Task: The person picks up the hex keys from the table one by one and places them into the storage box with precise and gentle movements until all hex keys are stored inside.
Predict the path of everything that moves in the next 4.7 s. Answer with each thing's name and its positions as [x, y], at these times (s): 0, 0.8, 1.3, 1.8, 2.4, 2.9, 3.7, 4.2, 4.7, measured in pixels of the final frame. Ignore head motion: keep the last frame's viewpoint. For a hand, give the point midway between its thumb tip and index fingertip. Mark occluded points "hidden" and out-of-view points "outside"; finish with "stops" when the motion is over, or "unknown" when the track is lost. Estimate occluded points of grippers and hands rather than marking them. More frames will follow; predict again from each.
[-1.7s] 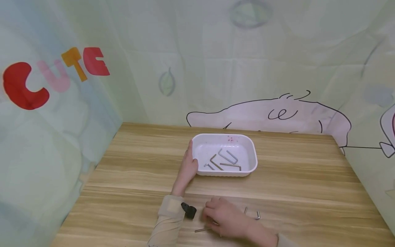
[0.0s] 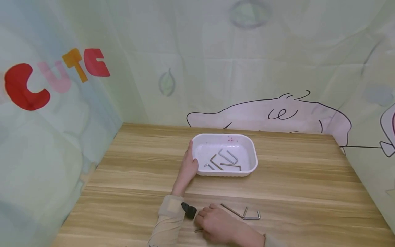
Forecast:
brass-colored hex key: [201, 231] [201, 234] [204, 237] [209, 234] [219, 213] [223, 200] [227, 173] [232, 155] [235, 155]
right hand: [195, 226] [195, 231] [199, 233] [204, 231] [215, 213] [219, 200] [220, 173] [225, 158] [228, 156]

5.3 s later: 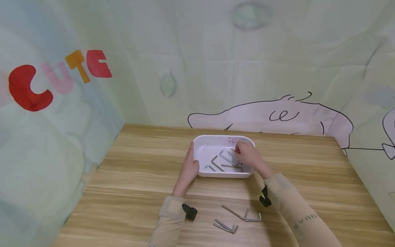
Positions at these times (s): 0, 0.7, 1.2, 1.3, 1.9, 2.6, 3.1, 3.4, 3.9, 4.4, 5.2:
right hand: [228, 152] [229, 152] [229, 151] [229, 151] [228, 153] [228, 163] [228, 178] [225, 189] [221, 200] [223, 210] [225, 211]

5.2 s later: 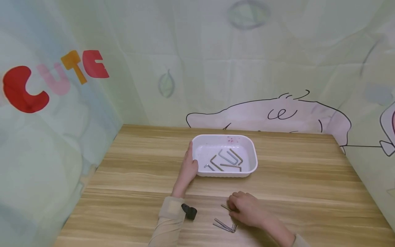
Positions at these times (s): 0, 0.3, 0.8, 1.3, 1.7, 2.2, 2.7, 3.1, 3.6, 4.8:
long dark metal hex key: [228, 209] [229, 209] [228, 212] [228, 212] [227, 210] [226, 204] [224, 196] [224, 187] [223, 174] [216, 154]
right hand: [224, 210] [224, 209] [223, 211] [223, 211] [221, 209] [219, 204] [217, 196] [217, 188] [216, 174] [208, 152]

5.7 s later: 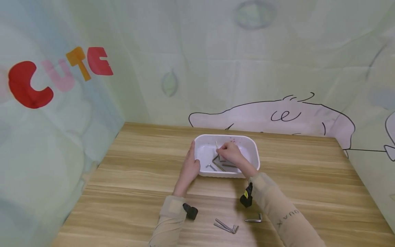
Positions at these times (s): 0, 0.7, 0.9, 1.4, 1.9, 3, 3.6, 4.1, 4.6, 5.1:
right hand: [210, 151] [214, 154] [215, 155] [217, 152] [218, 154] [220, 161] [220, 170] [218, 186] [217, 205] [217, 215]

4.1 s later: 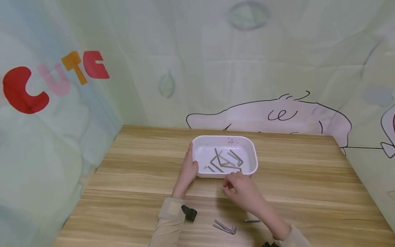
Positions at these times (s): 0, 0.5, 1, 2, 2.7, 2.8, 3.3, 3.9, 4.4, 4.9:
silver hex key: [224, 226] [224, 226] [224, 226] [219, 225] [219, 225] [218, 225] [221, 223] [223, 215] [221, 203] [219, 192]
right hand: [216, 187] [216, 206] [216, 216] [215, 225] [215, 225] [215, 225] [217, 223] [218, 216] [216, 204] [213, 192]

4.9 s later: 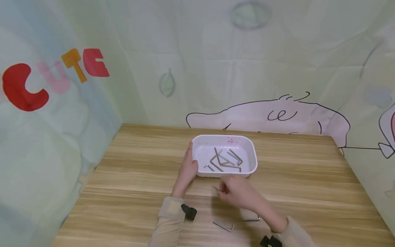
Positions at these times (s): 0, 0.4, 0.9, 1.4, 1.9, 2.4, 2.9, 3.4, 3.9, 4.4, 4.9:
silver hex key: [219, 191] [214, 175] [212, 164] [207, 157] stops
right hand: [213, 192] [208, 179] [205, 167] [200, 158] [198, 156] [199, 154] [204, 152] [208, 155] [209, 157] [209, 167] [210, 178]

